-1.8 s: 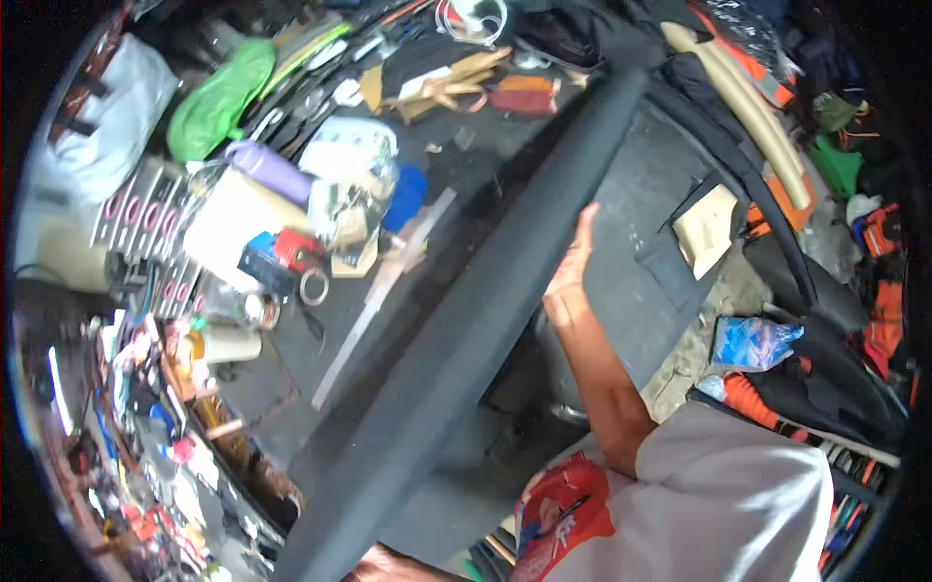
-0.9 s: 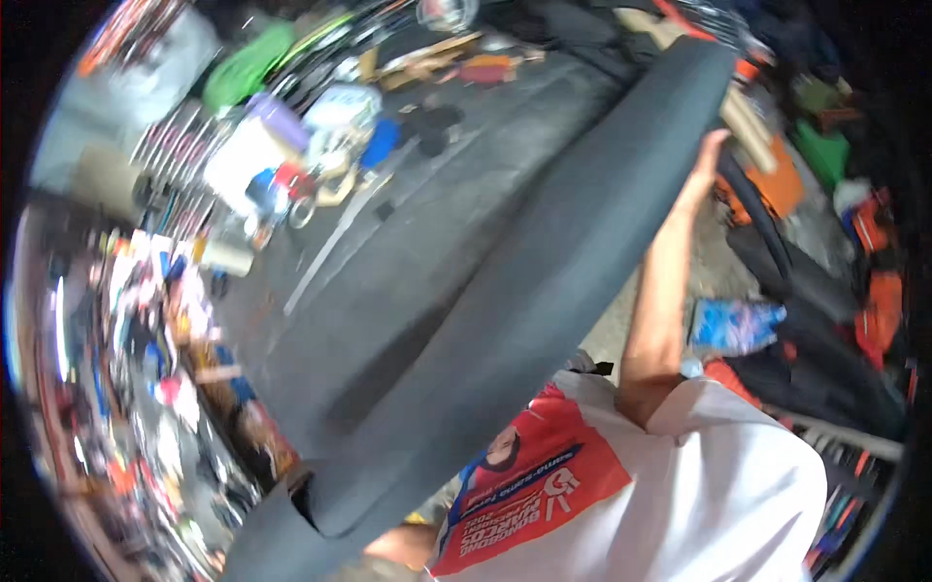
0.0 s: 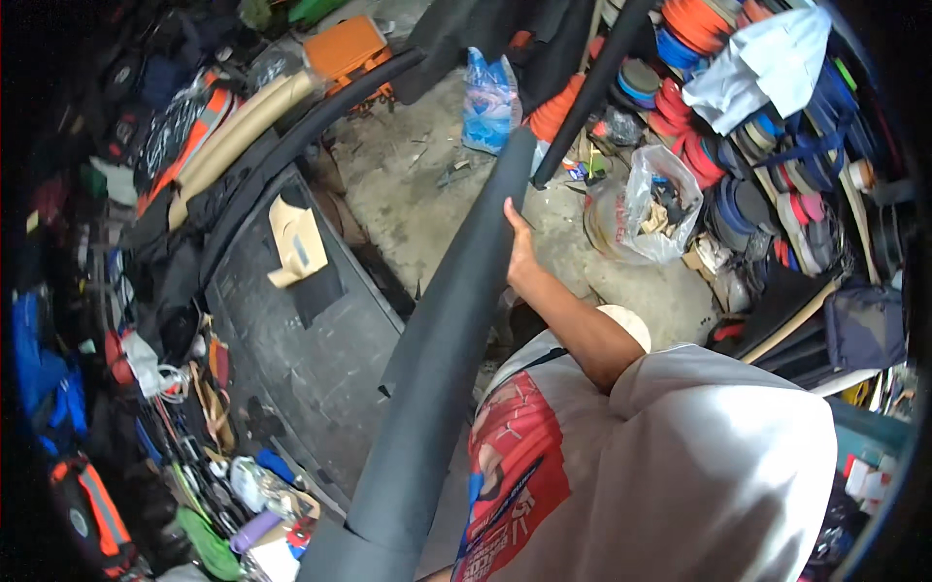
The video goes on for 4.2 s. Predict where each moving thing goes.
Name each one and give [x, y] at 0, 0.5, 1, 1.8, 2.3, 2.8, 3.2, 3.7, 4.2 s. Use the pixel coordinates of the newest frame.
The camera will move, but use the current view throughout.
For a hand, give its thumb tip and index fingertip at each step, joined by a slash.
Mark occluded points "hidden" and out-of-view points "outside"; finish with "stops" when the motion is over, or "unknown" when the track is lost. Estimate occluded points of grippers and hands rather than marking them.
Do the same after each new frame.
thick dark gray fabric roll: [444, 335] [549, 63] outside outside [660, 20] [612, 79] [671, 39] stops
utility knife: hidden hidden hidden hidden hidden [412, 414] [412, 414] [403, 422] [361, 379]
left hand: [281, 475]/[254, 414] [326, 233]/[326, 164] unknown
right hand: [508, 198]/[482, 212] [532, 166]/[512, 175] [604, 68]/[604, 29] [673, 7]/outside [689, 28]/[696, 34] [590, 66]/[591, 74] [465, 261]/[462, 255] [456, 397]/[432, 401] [396, 355]/[387, 357]

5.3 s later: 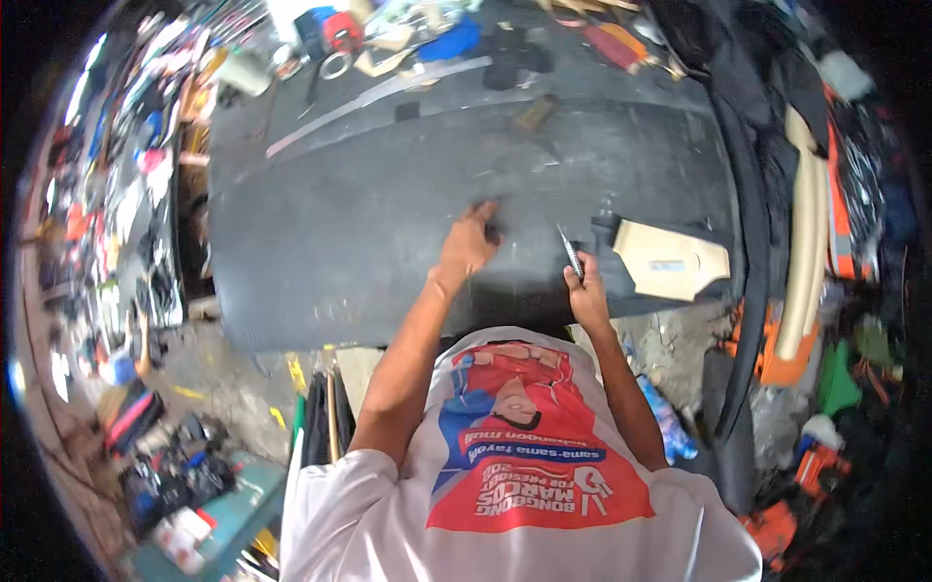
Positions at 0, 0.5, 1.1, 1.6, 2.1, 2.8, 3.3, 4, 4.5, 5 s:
thin black fabric roll: hidden hidden hidden hidden [311, 514] [316, 533] [298, 518] [302, 461] [169, 454] [162, 351]
utility knife: [571, 255] [578, 166] hidden hidden hidden hidden hidden hidden hidden hidden
left hand: [496, 240]/[490, 201] [405, 406]/[389, 391] [344, 419]/[339, 412] [372, 472]/[366, 469] [309, 528]/[310, 529] [312, 541]/[316, 542] [283, 515]/[290, 509] [292, 484]/[298, 472] [146, 460]/[150, 454] [109, 412]/[96, 389]
right hand: [569, 265]/[578, 257] [582, 159]/[612, 150] [318, 327]/[300, 307] [322, 329]/[294, 316] [331, 310]/[309, 297] [306, 322]/[290, 298] [319, 353]/[317, 336] [279, 385]/[275, 377] [244, 399]/[225, 378] [170, 373]/[175, 357]

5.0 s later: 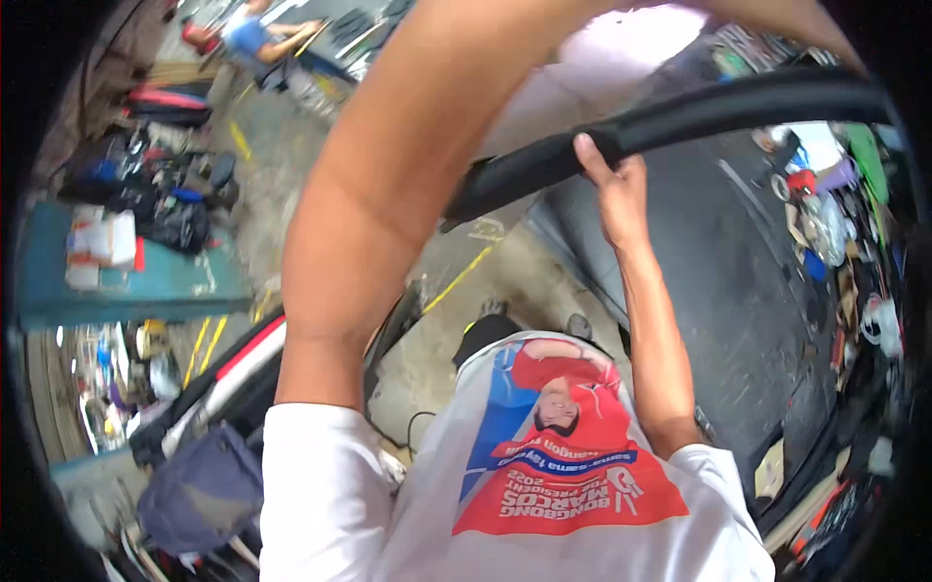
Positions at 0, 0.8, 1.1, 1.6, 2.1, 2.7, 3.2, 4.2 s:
thin black fabric roll: [641, 131] [687, 330] [700, 349] [718, 289] [700, 313] [740, 263] [715, 261] [732, 251]
left hand: [723, 60]/outside [625, 297]/[656, 268] [663, 324]/[674, 299] [730, 293]/[745, 256] [688, 294]/[689, 266] [705, 226]/[722, 204] [698, 228]/[715, 206] [724, 245]/[700, 228]
right hand: [581, 139]/[583, 138] [786, 389]/[781, 357] [747, 410]/[766, 368] [736, 340]/[732, 341] [716, 391]/[713, 393] [729, 354]/[730, 353] [699, 379]/[703, 377] [748, 369]/[747, 371]

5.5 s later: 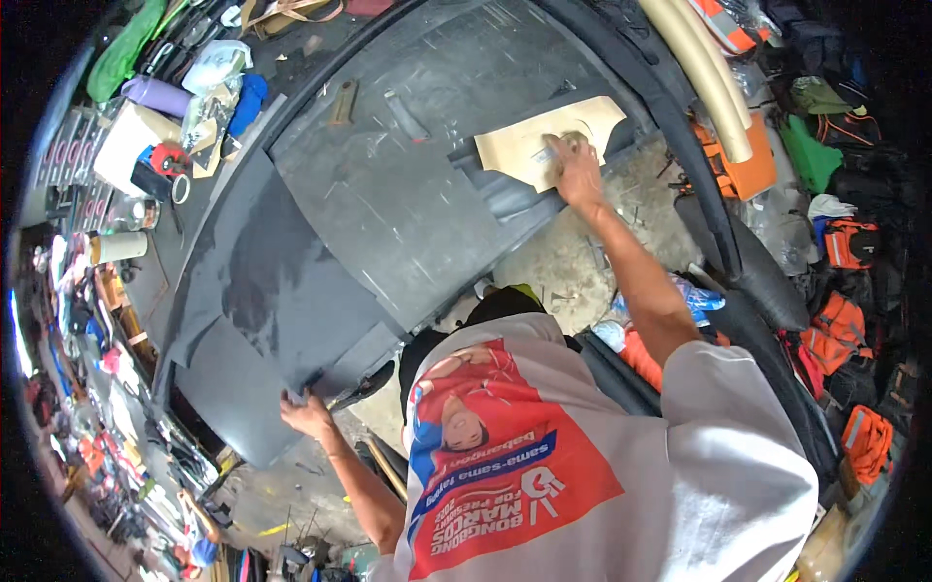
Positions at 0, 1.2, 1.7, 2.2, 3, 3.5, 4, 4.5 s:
thin black fabric roll: [250, 233] [240, 266] [240, 266] [240, 266] [239, 283] [242, 283] [241, 296] [244, 300]
tan cardboard pattern with notched corners: [550, 143] [565, 140] [554, 142] [298, 225] [262, 305] [262, 305] [284, 323] [294, 310]
small clear blade case: [548, 151] [592, 163] [581, 183] [537, 142] [525, 160] stops
left hand: [303, 386]/[284, 387] [494, 162]/[466, 139] [480, 168]/[470, 152] [328, 311]/[322, 313] [277, 353]/[269, 370] [293, 369]/[289, 373] [302, 318]/[280, 302] [316, 310]/[296, 288]
right hand: [565, 165]/[556, 142] [588, 180]/[589, 172] [578, 199]/[579, 194] [547, 152]/[548, 142] [368, 299]/[371, 272] [397, 320]/[406, 316] [406, 336]/[421, 335] [407, 340]/[422, 341]

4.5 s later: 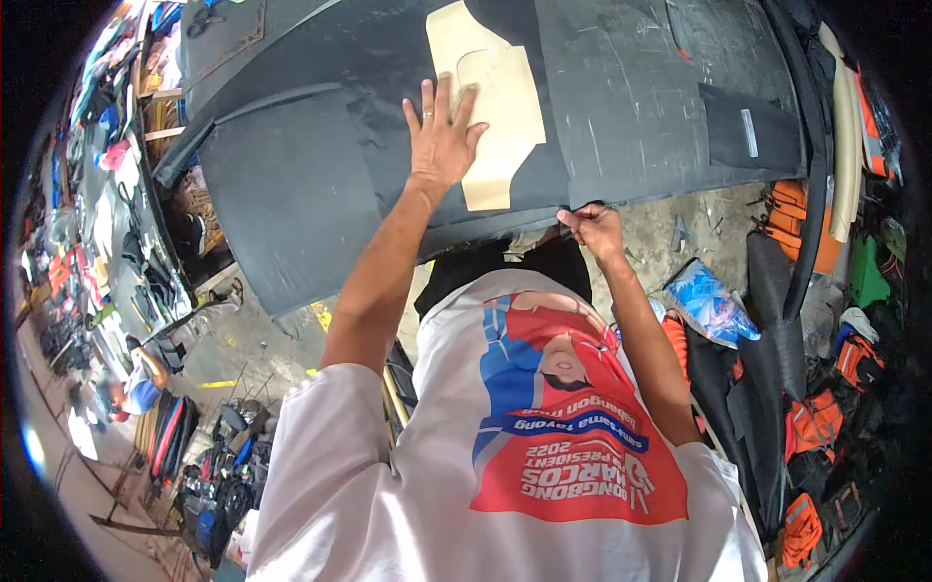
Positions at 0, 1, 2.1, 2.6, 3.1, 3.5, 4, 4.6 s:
thin black fabric roll: [386, 73] [392, 52] [384, 62] stops
left hand: [490, 125]/[475, 89] [501, 169]/[493, 129] [503, 164]/[496, 127] [504, 159]/[499, 123] [502, 151]/[499, 117] [501, 149]/[499, 115] [491, 152]/[489, 118] [489, 156]/[485, 124]
right hand: [558, 211]/[572, 220] [557, 218]/[569, 227] [524, 182]/[526, 153] [512, 187]/[517, 145] [510, 183]/[518, 141] [511, 181]/[518, 138] [509, 183]/[513, 143] [592, 177]/[601, 146]

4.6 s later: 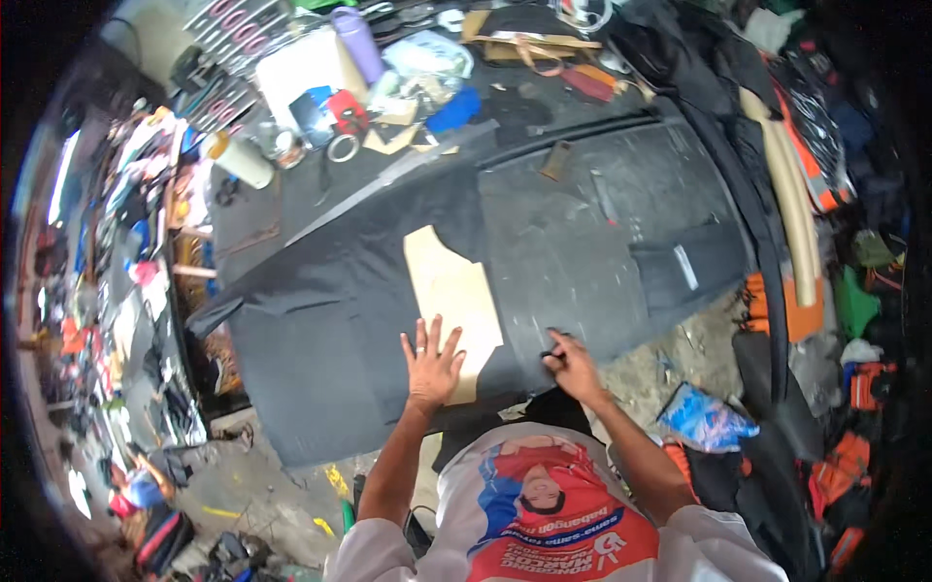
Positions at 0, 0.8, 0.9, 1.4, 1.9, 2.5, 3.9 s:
clear plastic bag with cardboard pieces: [412, 99] [412, 99] [412, 99] [398, 105] [407, 101] [477, 85] hidden
rounded tan cardboard pattern: hidden [386, 144] [386, 144] [386, 144] [386, 144] [386, 144] [463, 291]
left hand: [461, 356]/[456, 330] [465, 353]/[457, 334] [466, 354]/[459, 335] [472, 365]/[464, 349] [471, 364]/[464, 351] unknown
right hand: [547, 359]/[551, 331] [448, 209]/[444, 209] [420, 185]/[417, 187] [419, 124]/[415, 112] [449, 111]/[436, 106] [493, 100]/[485, 93] [479, 291]/[483, 272]

